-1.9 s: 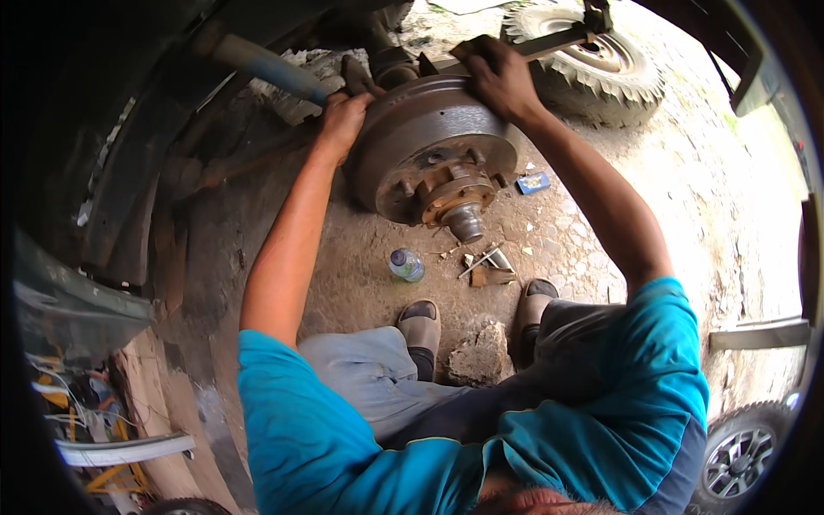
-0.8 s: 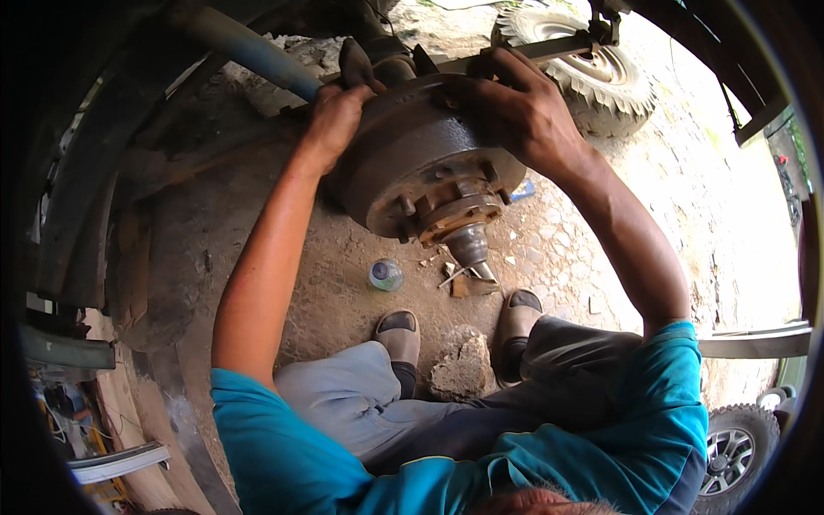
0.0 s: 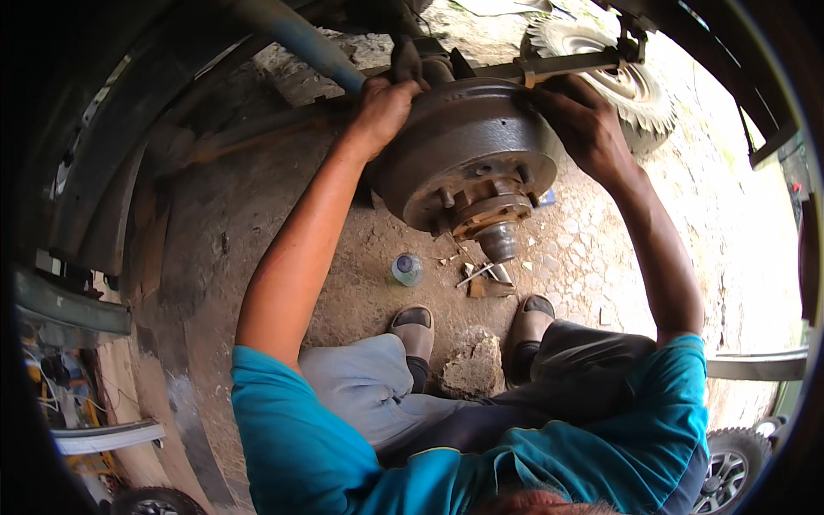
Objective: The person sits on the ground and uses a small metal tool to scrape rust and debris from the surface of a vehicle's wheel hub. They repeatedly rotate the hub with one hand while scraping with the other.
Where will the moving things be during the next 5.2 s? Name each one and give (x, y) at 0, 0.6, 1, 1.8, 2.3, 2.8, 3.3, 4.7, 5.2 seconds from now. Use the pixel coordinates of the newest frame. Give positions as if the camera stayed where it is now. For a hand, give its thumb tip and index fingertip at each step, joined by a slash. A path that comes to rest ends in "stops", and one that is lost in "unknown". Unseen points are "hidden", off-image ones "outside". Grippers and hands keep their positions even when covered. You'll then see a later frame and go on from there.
small rusty brown scraping piece: hidden hidden hidden (538, 128) (542, 127) (513, 124) (512, 141) (543, 132) (557, 133)
left hand: (416, 81)/(423, 96) (417, 84)/(422, 91) (419, 82)/(421, 96) (412, 89)/(419, 100) (404, 86)/(414, 98) (397, 81)/(412, 91) (393, 90)/(406, 99) (382, 86)/(396, 97) (382, 85)/(395, 91)
right hand: (537, 110)/(520, 93) (536, 123)/(520, 101) (510, 159)/(487, 135) (532, 146)/(534, 129) (530, 150)/(535, 128) (522, 139)/(529, 124) (518, 157)/(525, 136) (542, 145)/(546, 137) (543, 149)/(549, 138)

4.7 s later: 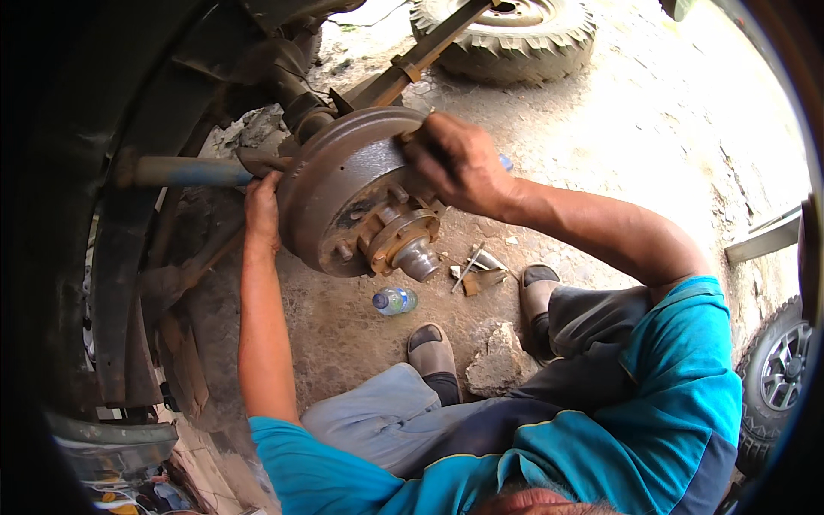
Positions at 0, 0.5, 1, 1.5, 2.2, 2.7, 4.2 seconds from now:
small rusty brown scraping piece: (407, 138) (428, 126) (428, 124) (401, 103) (350, 68) (506, 91) (420, 238)
left hand: (276, 171)/(296, 171) (276, 170)/(292, 166) (276, 168)/(294, 165) (280, 166)/(297, 164) (274, 164)/(284, 163) (284, 129)/(274, 151) (262, 162)/(270, 163)
right hand: (410, 152)/(415, 139) (421, 151)/(424, 135) (421, 145)/(429, 140) (408, 135)/(414, 126) (367, 80)/(358, 70) (509, 99)/(506, 92) (430, 239)/(423, 224)

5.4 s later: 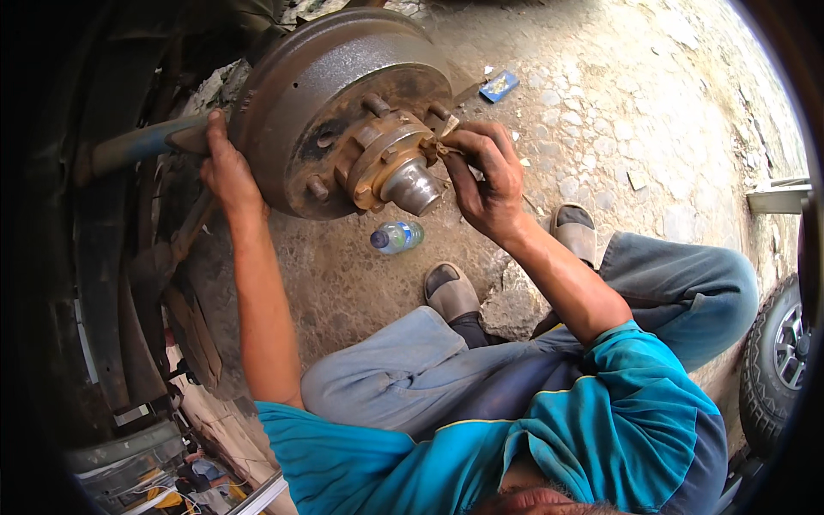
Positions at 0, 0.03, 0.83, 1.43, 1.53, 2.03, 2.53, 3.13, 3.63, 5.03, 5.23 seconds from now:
left hand: (213, 114)/(230, 111) (214, 113)/(231, 111) (214, 112)/(232, 110) (207, 116)/(227, 108) stops
right hand: (453, 158)/(451, 140) (453, 158)/(452, 140) (445, 159)/(448, 141) (445, 163)/(441, 141) (451, 159)/(449, 138) (440, 166)/(440, 147) stops

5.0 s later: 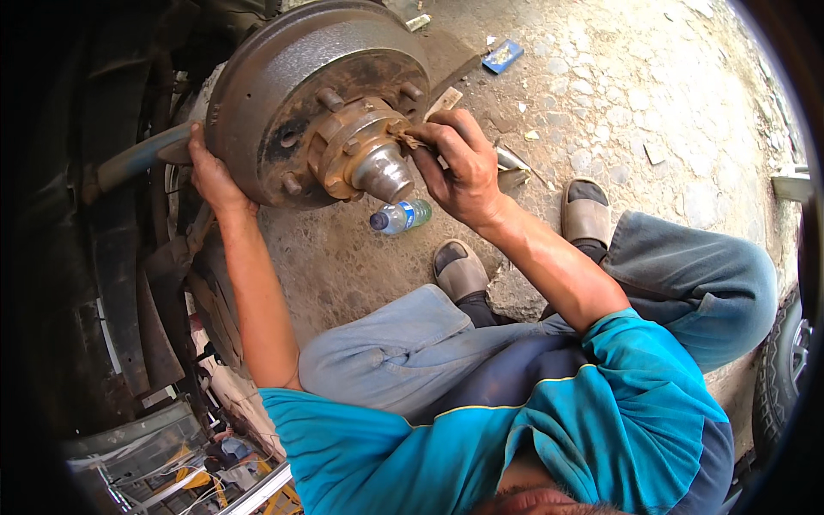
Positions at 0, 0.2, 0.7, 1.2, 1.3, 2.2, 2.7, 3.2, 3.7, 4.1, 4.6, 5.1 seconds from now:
left hand: (188, 128)/(210, 114) (187, 129)/(209, 111) (189, 127)/(211, 114) (189, 126)/(211, 111) (192, 129)/(210, 116) (180, 113)/(195, 109) (204, 108)/(207, 106) stops

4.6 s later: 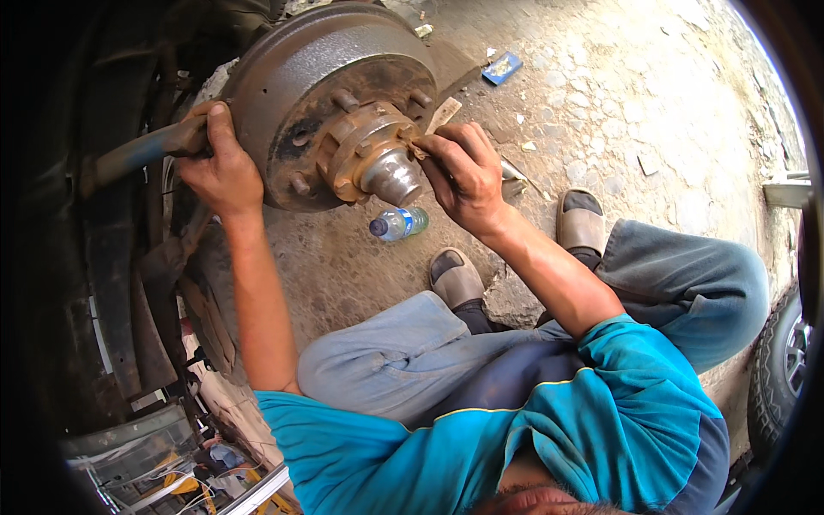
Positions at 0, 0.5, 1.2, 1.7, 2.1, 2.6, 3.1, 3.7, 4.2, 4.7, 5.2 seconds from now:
small rusty brown scraping piece: (416, 149) (415, 147) (433, 129) (432, 129) (423, 129) (431, 140) (429, 138) (428, 138) (420, 134) stops
right hand: (423, 158)/(420, 140) (423, 157)/(423, 138) (430, 138)/(427, 130) (424, 138)/(424, 132) (416, 141)/(416, 132) (417, 147)/(420, 136) (418, 148)/(420, 134) (419, 145)/(421, 130) (413, 145)/(424, 134) stops

